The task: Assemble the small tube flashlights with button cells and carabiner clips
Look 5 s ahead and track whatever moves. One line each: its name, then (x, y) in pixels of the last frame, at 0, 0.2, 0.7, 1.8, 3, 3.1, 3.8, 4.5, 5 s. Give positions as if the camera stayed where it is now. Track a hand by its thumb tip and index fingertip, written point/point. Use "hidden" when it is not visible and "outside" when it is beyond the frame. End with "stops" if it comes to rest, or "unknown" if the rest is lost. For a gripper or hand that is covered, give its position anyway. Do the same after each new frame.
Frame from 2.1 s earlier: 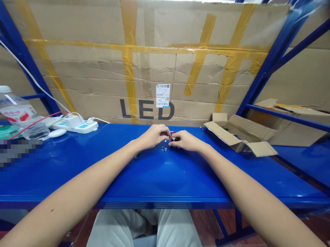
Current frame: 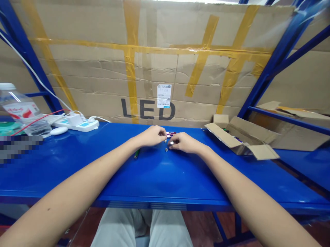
stack of silver button cells: (167, 150) (167, 150) (167, 150) (166, 146) (168, 133) (167, 132) (170, 134) hidden hidden
left hand: (165, 138)/(166, 139) (154, 145)/(157, 145) (167, 135)/(169, 137) (163, 149)/(164, 151) (167, 134)/(167, 134) stops
right hand: (171, 147)/(169, 148) (170, 148)/(168, 148) (169, 144)/(170, 147) (172, 136)/(175, 140) (170, 134)/(170, 135) (169, 136)/(170, 135) (170, 134)/(175, 139) (169, 137)/(172, 133) (170, 133)/(171, 136)

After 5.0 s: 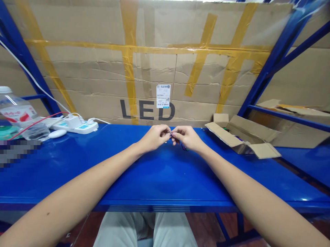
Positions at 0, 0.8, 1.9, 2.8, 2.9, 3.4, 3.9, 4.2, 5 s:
purple flashlight tube: (172, 136) (171, 133) (169, 131) (168, 128) (168, 127) (168, 131) (169, 131) (168, 133) (170, 134)
purple carabiner clip with end cap: (184, 148) hidden hidden (173, 138) (172, 137) (173, 130) (175, 128) (173, 131) (176, 128)
left hand: (170, 135)/(170, 137) (168, 131)/(171, 133) (170, 140)/(170, 122) (171, 139)/(171, 121) (170, 137)/(169, 119) (171, 140)/(170, 124) (170, 137)/(173, 127) (168, 139)/(172, 136) (168, 139)/(173, 138)
right hand: (170, 134)/(172, 137) (169, 137)/(171, 132) (180, 146)/(183, 145) (172, 138)/(173, 138) (170, 137)/(170, 136) (173, 134)/(170, 131) (173, 131)/(172, 130) (171, 138)/(168, 131) (176, 131)/(172, 124)

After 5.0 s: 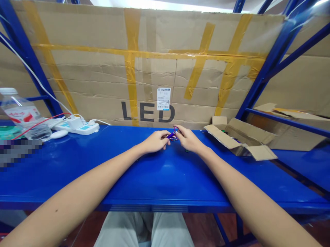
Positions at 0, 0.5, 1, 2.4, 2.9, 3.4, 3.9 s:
left hand: (168, 140)/(173, 140) (168, 141)/(172, 142) (167, 141)/(171, 142) (168, 140)/(172, 141) (169, 140)/(173, 142) (167, 131)/(169, 132) (173, 129)/(167, 137)
right hand: (176, 132)/(172, 126) (176, 133)/(171, 126) (176, 131)/(173, 129) (176, 132)/(173, 130) (176, 132)/(174, 131) (176, 133)/(173, 130) (168, 136)/(167, 141)

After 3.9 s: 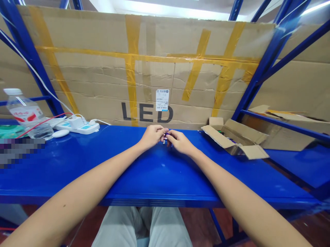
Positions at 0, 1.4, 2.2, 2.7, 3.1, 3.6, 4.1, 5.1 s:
purple flashlight tube: (166, 134) (164, 136) (170, 142) (168, 141) (170, 136) stops
left hand: (171, 129)/(165, 137) (150, 112)/(167, 123) (168, 142)/(168, 139) (166, 142)/(172, 141) (172, 138)/(171, 140) (169, 135)/(167, 140) (169, 138)/(170, 140) (166, 136)/(169, 137)
right hand: (166, 135)/(166, 140) (166, 137)/(167, 143) (173, 144)/(167, 141) (170, 145)/(167, 141) (170, 137)/(175, 134) (170, 139)/(170, 138) (170, 137)/(171, 135) (169, 135)/(173, 139)

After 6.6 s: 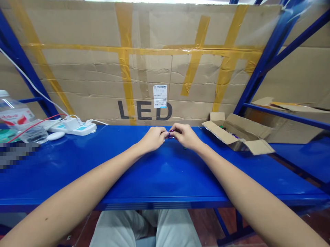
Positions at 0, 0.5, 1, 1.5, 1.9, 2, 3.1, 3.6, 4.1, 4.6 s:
left hand: (167, 132)/(167, 139) (167, 135)/(167, 138) (167, 132)/(167, 135) (166, 131)/(166, 136) (168, 135)/(167, 137) (167, 135)/(167, 137) (165, 130)/(166, 135) (165, 133)/(167, 135) (166, 132)/(167, 133) (168, 133)/(169, 132)

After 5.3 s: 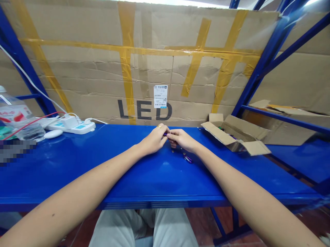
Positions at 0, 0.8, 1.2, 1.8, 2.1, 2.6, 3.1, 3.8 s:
purple flashlight tube: hidden (171, 136) (171, 136) (181, 129) (179, 132) (174, 134) stops
small silver flashlight head: (173, 151) (173, 151) (173, 151) (169, 146) (168, 144) (165, 140) (171, 136) (170, 136)
left hand: (167, 135)/(169, 135) (166, 137)/(169, 136) (166, 137)/(168, 134) (173, 151)/(174, 151) (173, 151)/(173, 152) (165, 134)/(166, 135) (171, 136)/(174, 135) (171, 137)/(173, 136)
right hand: (165, 135)/(170, 139) (172, 133)/(174, 138) (172, 139)/(169, 138) (180, 133)/(181, 135) (178, 135)/(180, 137) (175, 137)/(178, 139) (170, 139)/(168, 139) (172, 138)/(169, 138)

